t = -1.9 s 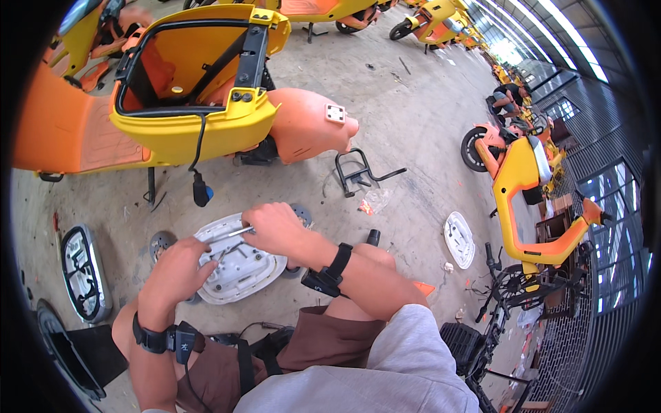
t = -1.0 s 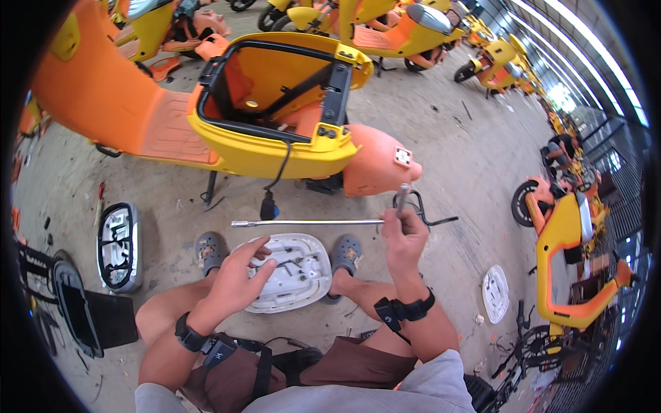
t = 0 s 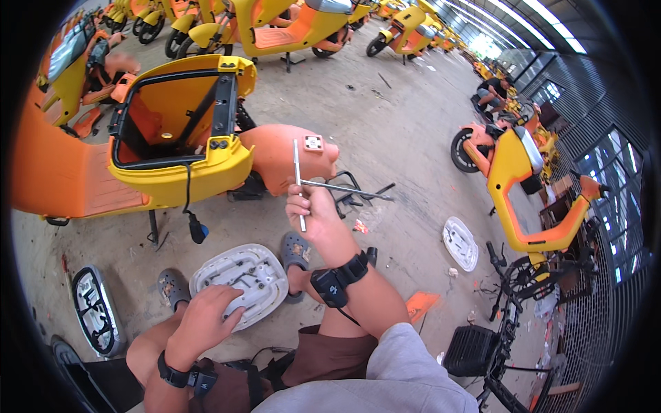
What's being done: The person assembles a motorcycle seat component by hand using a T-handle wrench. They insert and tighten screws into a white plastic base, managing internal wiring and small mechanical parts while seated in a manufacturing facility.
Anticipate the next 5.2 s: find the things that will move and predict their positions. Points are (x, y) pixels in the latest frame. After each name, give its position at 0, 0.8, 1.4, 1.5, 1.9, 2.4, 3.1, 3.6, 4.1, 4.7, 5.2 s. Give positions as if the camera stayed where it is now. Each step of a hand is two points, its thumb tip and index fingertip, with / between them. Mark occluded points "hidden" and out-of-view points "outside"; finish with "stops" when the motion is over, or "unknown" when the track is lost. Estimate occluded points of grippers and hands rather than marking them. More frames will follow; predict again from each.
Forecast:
metal T-handle wrench: (318, 185) (328, 186) (335, 170) (343, 168) (333, 166) (460, 193) (476, 239) (467, 258) (473, 267) (459, 258) (459, 266)
left hand: (242, 312)/(240, 295) (232, 324)/(231, 305) (234, 322)/(234, 303) (234, 322)/(233, 303) (232, 322)/(231, 304) (233, 322)/(230, 304) (229, 321)/(228, 303) (225, 320)/(224, 304) (229, 323)/(225, 307) stops
right hand: (299, 181)/(292, 178) (324, 188)/(315, 182) (331, 172)/(319, 170) (337, 170)/(324, 168) (328, 169)/(317, 168) (462, 194)/(452, 196) (478, 240)/(474, 239) (475, 262)/(471, 265) (474, 267)/(473, 269) (453, 261)/(452, 260) (462, 271)/(462, 269)

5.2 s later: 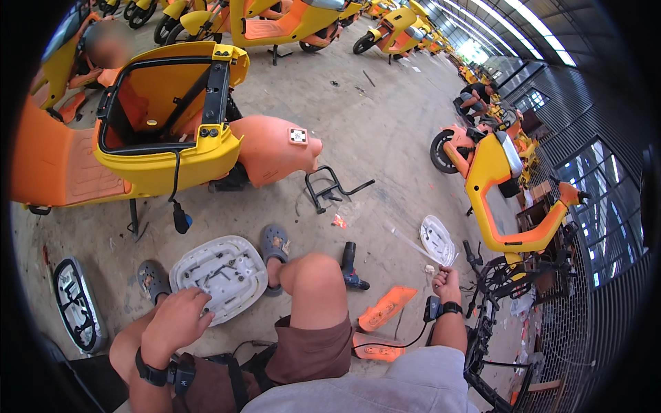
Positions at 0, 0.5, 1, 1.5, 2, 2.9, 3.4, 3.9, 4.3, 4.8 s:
metal T-handle wrench: (438, 263) (444, 268) (450, 252) (411, 249) (373, 285) hidden hidden hidden hidden hidden
left hand: (211, 317)/(207, 301) (209, 314)/(205, 299) (205, 318)/(200, 301) (199, 323)/(193, 307) (189, 319)/(189, 309) (195, 312)/(193, 310) (215, 314)/(212, 313) (214, 312)/(209, 309) stops
right hand: (441, 268)/(441, 267) (439, 266)/(439, 265) (453, 252)/(442, 251) (424, 244)/(421, 246) (374, 284)/(374, 288) unknown

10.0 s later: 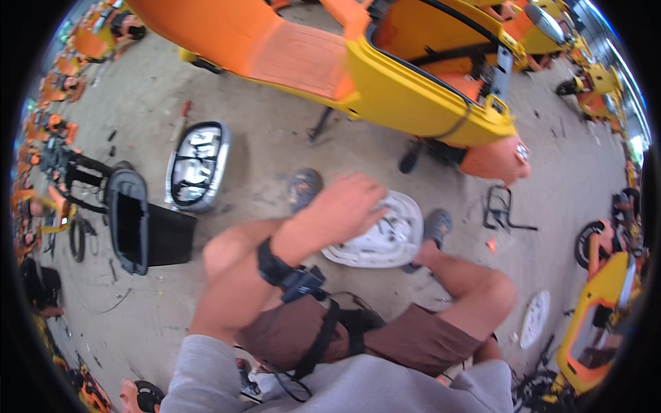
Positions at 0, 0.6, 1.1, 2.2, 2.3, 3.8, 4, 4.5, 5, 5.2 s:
metal T-handle wrench: hidden hidden hidden (528, 246) (490, 226) (427, 214) (426, 211) (418, 209) (413, 194) (409, 206)
black cable with black and blue plug: (412, 155) (412, 155) (445, 151) (437, 134) (434, 138) (422, 155) stops
left hand: (394, 215)/(389, 200) (441, 161)/(436, 122) (463, 161)/(453, 130) (441, 173)/(449, 150) (440, 178)/(442, 166) (414, 219)/(424, 202) (410, 215)/(418, 205) (406, 209)/(414, 198) (408, 200)/(415, 187) (404, 211)/(414, 198)
right hand: (401, 252)/(400, 244) (442, 250)/(443, 244) (468, 264)/(469, 265) (529, 245)/(524, 235) (494, 232)/(489, 220) (422, 236)/(416, 213) (419, 236)/(414, 212) (422, 225)/(417, 206) (401, 237)/(403, 209) (402, 230)/(407, 203)

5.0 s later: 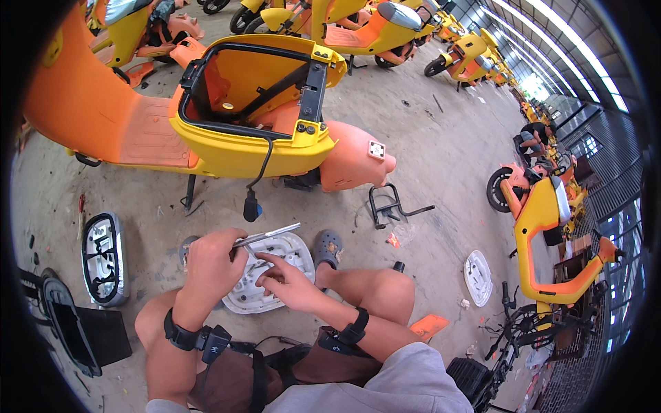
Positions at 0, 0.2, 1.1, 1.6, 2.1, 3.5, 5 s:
metal T-handle wrench: (251, 242) (253, 253) (270, 259) (262, 280) (251, 286) (239, 260) (217, 232)
left hand: (240, 252)/(242, 238) (244, 261)/(247, 247) (247, 269)/(248, 263) (244, 284)/(248, 275) (238, 293)/(244, 280) (234, 271)/(232, 259) (243, 250)/(242, 254)
right hand: (262, 282)/(256, 256) (260, 275)/(258, 249) (322, 399)/outside (335, 394)/(343, 407) (325, 365)/(322, 379) (259, 284)/(247, 270) (241, 274)/(230, 225)

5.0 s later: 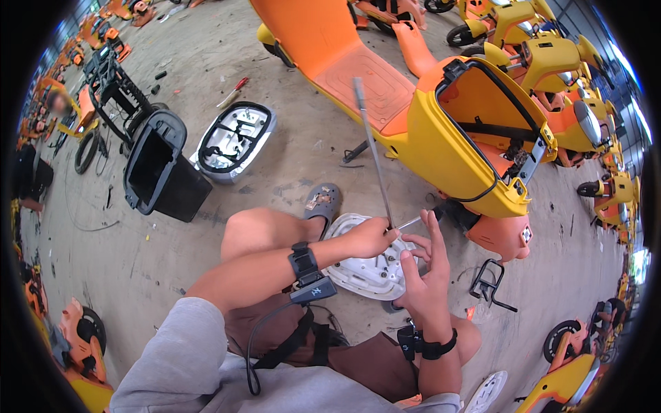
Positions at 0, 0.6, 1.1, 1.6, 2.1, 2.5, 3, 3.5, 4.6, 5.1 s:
metal T-handle wrench: (386, 204) (384, 218) (360, 226) (351, 220) (354, 218) (360, 221) (364, 226) (367, 228) (363, 231) (362, 260)
left hand: (398, 235)/(389, 236) (390, 224)/(378, 228) (365, 230)/(351, 227) (356, 225)/(342, 223) (356, 224)/(342, 220) (362, 227)/(348, 221) (363, 231)/(352, 228) (364, 233)/(353, 230) (361, 237)/(352, 230) (355, 262)/(357, 253)
right hand: (403, 256)/(429, 214) (438, 261)/(439, 246) (430, 272)/(430, 263) (419, 273)/(418, 263) (408, 275)/(407, 267) (406, 274)/(404, 265) (404, 274)/(403, 265) (404, 275)/(402, 266) (396, 276)/(395, 267) (372, 280)/(374, 269)

